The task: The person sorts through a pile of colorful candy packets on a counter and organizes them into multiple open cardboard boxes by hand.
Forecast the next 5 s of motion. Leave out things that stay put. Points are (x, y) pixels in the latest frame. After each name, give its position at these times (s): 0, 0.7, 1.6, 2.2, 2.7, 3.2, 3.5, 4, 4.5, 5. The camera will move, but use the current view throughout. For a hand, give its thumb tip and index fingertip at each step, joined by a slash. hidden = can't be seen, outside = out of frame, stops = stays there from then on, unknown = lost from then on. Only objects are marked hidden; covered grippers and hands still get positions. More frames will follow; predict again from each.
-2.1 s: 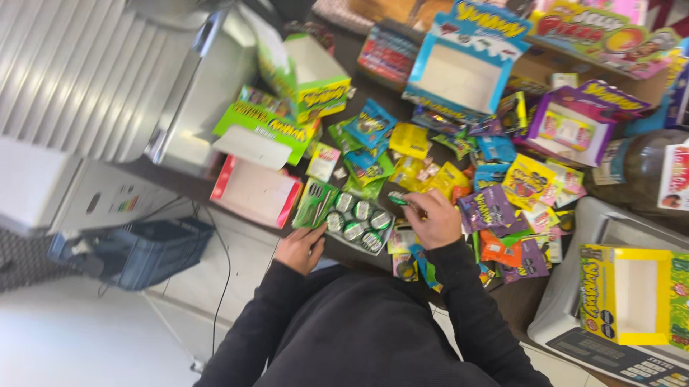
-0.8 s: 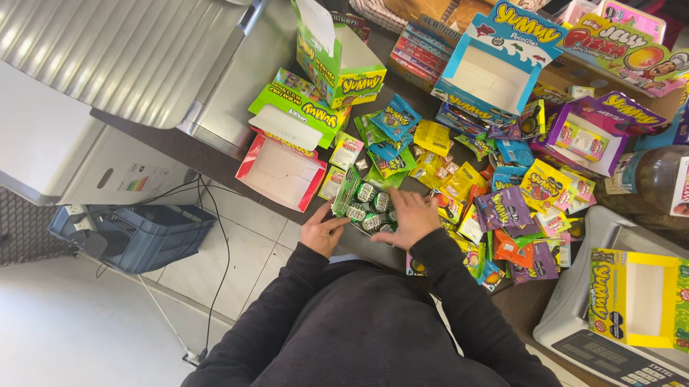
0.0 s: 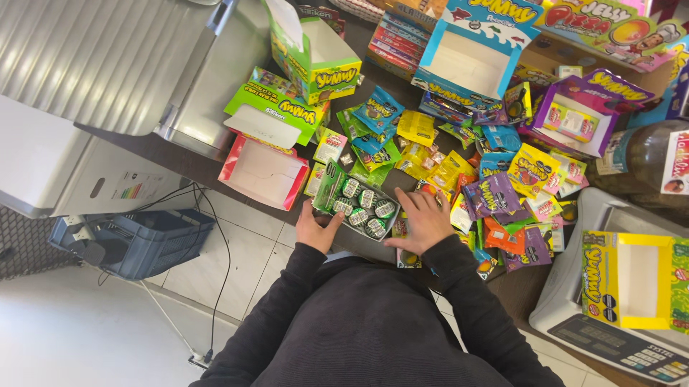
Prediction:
green Mentitas display box: (357, 204) (352, 206) (348, 212) (349, 221) (343, 233) (356, 232) (352, 226) (309, 241) (284, 246) (316, 225)
round green mint pack: (342, 207) (341, 210) (335, 210) (336, 208) (331, 218) (346, 213) (344, 207) (296, 224) (269, 229) (307, 205)
green Yummy Animalitos box: (318, 56) (318, 56) (318, 56) (318, 56) (318, 56) (318, 56) (318, 56) (318, 56) (333, 62) (454, 168)
left hand: (342, 214)/(317, 200) (327, 215)/(318, 206) (341, 239)/(329, 226) (333, 232)/(328, 226) (318, 217)/(329, 213) (332, 211)/(360, 212) (333, 206)/(368, 211) (279, 225)/(331, 221) (257, 231)/(305, 223) (294, 207)/(337, 207)
right hand: (383, 243)/(398, 189) (397, 216)/(383, 197) (372, 205)/(372, 199) (376, 224)/(381, 220) (376, 239)/(379, 236) (378, 242)/(384, 239) (386, 237)/(390, 229) (366, 129)/(371, 112) (353, 108)/(356, 83) (458, 220)/(458, 202)

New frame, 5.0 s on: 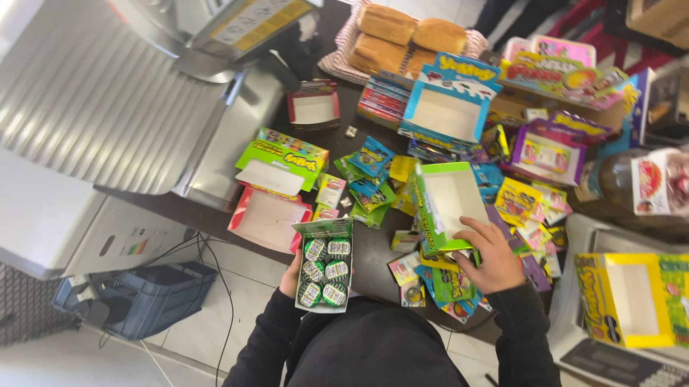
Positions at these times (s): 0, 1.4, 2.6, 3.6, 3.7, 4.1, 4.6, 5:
green Mentitas display box: (324, 268) (289, 279) (302, 268) (376, 246) (379, 244) (374, 236) (380, 194) (380, 125)
round green mint pack: (314, 249) (279, 262) (294, 250) (368, 228) (371, 226) (366, 221) (371, 181) (374, 117)
green Yummy Animalitos box: (447, 206) (481, 205) stops
dark red candy box: (313, 105) (312, 103) (380, 185) (557, 233) (554, 237) (554, 253) stops
green Yummy Piecitos box: (280, 166) (280, 166) (280, 166) (280, 166) (280, 166) (280, 166) (280, 166) (297, 146)
left hand: (302, 252)/(342, 249) (263, 264)/(296, 258) (281, 251)/(320, 248) (357, 226)/(379, 227) (359, 225)/(380, 226) (354, 217)/(377, 220) (355, 178)/(357, 173) (332, 125)/(326, 112)
right hand: (456, 254)/(454, 237) (329, 136)/(325, 134) (391, 228)/(384, 215) (542, 278)/(548, 268) (544, 275)/(552, 264) (447, 269)/(450, 261) (381, 228)/(390, 204) (384, 167)/(395, 146)

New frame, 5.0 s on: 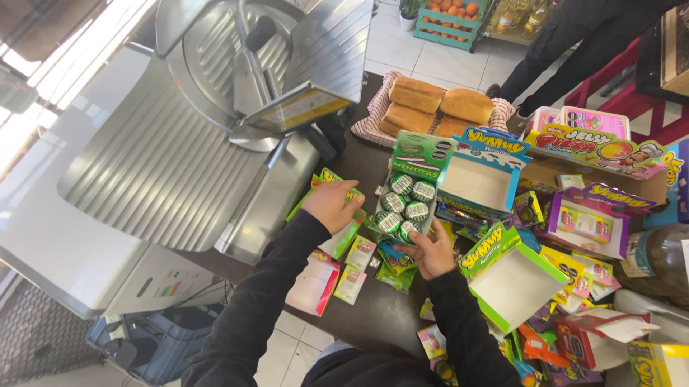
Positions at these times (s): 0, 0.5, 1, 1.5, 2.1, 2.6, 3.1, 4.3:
green Mentitas display box: (408, 193) (385, 157) (371, 153) (377, 150) (378, 152) (380, 145) stops
round green mint pack: (402, 184) (380, 152) (368, 150) stops
green Yummy Piecitos box: (328, 212) (330, 230) (332, 231) (330, 232) (345, 205) (353, 194) (344, 185) (344, 185)
red Yummy Dino box: (310, 283) (310, 283) (310, 283) (310, 283) (310, 283) (310, 283) (303, 273) (318, 230)
small gummy burger packet: (320, 226) (326, 226) (328, 229) (326, 230) (334, 213) (342, 198) (330, 201) (383, 299)
left hand: (362, 196)/(356, 182) (338, 201)/(344, 197) (339, 205)/(342, 203) (338, 206)/(342, 205) (350, 180)/(350, 180) (347, 173)/(360, 165) (288, 240)/(284, 234) (298, 264)/(297, 262)
right hand: (412, 235)/(422, 213) (391, 187)/(399, 173) (372, 180)/(380, 171) (378, 181)/(391, 177) (391, 202)/(391, 177) (390, 212)/(390, 207) (335, 218)/(340, 201) (400, 318)/(402, 304)

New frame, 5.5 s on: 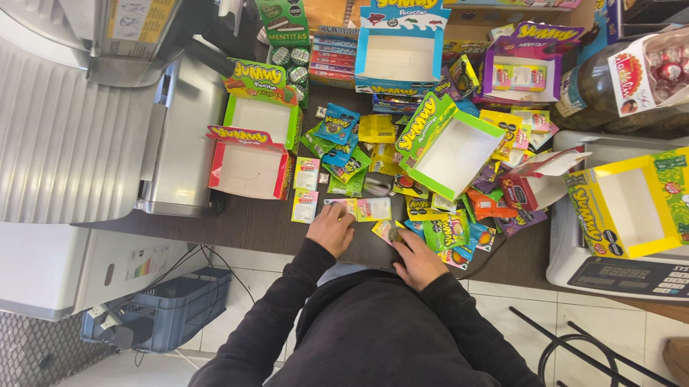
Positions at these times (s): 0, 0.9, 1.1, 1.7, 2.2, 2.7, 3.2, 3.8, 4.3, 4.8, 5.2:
green Yummy Animalitos box: (450, 147) (450, 147) (450, 147) (440, 141) (369, 167) (317, 195) (231, 257) (271, 249) (296, 239) (315, 229) (342, 195)
small pink and yellow candy packet: (305, 205) (305, 205) (305, 205) (305, 205) (303, 205) (302, 206) (301, 206) (321, 194) (318, 196) (315, 198) (312, 200)
small pink gummy burger packet: (389, 232) (443, 253) (438, 246) (428, 258) stops
left hand: (351, 229)/(350, 221) (392, 243)/(394, 233) (394, 246)/(395, 236) (437, 192)/(428, 184) (337, 207)/(338, 204) (288, 238)/(289, 238) (205, 309)/(210, 308) (243, 287)/(245, 289) (265, 272)/(267, 273) (278, 266)/(279, 268) (299, 234)/(301, 235)
right hand: (395, 263)/(393, 243) (432, 255)/(447, 241) (435, 254)/(442, 239) (455, 237)/(460, 227) (433, 220)/(437, 210) (371, 232)/(370, 225) (310, 249)/(288, 238) (329, 222)/(321, 213) (338, 215)/(333, 204) (347, 198)/(345, 189) (393, 186)/(384, 179)

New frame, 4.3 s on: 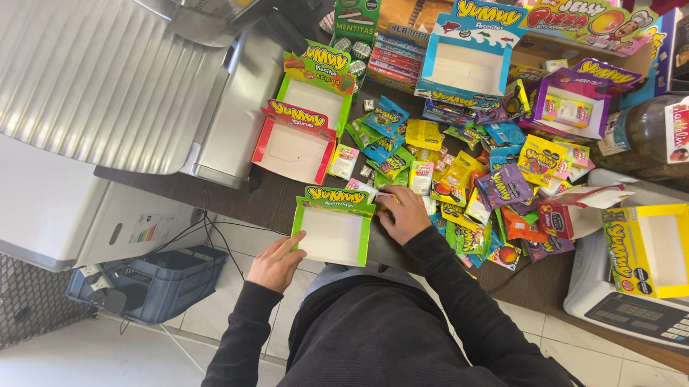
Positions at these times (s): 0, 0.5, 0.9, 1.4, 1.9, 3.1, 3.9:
green Yummy Animalitos box: (334, 228) (354, 221) (390, 191) (434, 180) (524, 180) (492, 169) (492, 169)
green Yummy Piecitos box: (315, 90) (315, 90) (315, 90) (315, 90) (315, 90) (353, 86) (399, 198)
red Yummy Dino box: (294, 144) (294, 144) (294, 144) (294, 144) (294, 144) (284, 181) (311, 103)
left hand: (301, 255)/(302, 256) (317, 251)/(317, 253) (350, 222)/(351, 223) (395, 207)/(414, 207) (389, 194)/(400, 181) (279, 217)/(281, 216) (312, 143)/(315, 133)
right hand: (380, 211)/(377, 199) (394, 195)/(394, 186) (450, 190)/(439, 183) (467, 208)/(488, 182) (541, 221)/(551, 213) (360, 145)/(365, 146) (419, 255)/(417, 251)

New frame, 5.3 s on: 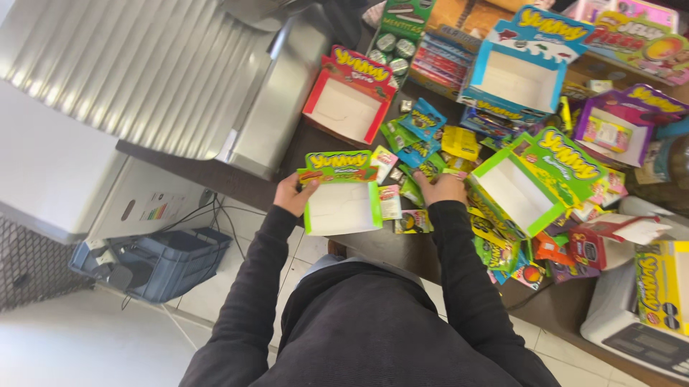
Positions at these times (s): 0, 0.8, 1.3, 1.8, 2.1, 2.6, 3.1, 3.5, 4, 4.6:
green Yummy Piecitos box: (340, 197) (340, 188) (339, 182) (336, 187) (335, 188) (338, 192) (342, 187) stops
green Yummy gummy packet: (427, 169) (389, 196) (321, 184) stops
green Yummy gummy packet: (411, 191) (411, 191) (411, 191) (411, 191) (411, 191) (411, 191) (419, 184) (438, 184) (408, 199) (414, 207)
left hand: (318, 181)/(315, 173) (324, 169)/(319, 163) (314, 195)/(301, 170) (308, 188)/(302, 172) (307, 185)/(301, 171) (309, 184)/(303, 173) (304, 185)/(293, 171) (325, 193)/(325, 189) (404, 203)/(401, 189) (410, 216)/(405, 200)
right hand: (413, 173)/(428, 187) (394, 207)/(405, 215) (333, 194)/(338, 180) (324, 195)/(337, 189) (325, 191)/(331, 189) (370, 209)/(360, 200) (412, 203)/(417, 189) (454, 201)/(455, 195) (414, 219)/(422, 211) (414, 219)/(418, 213)

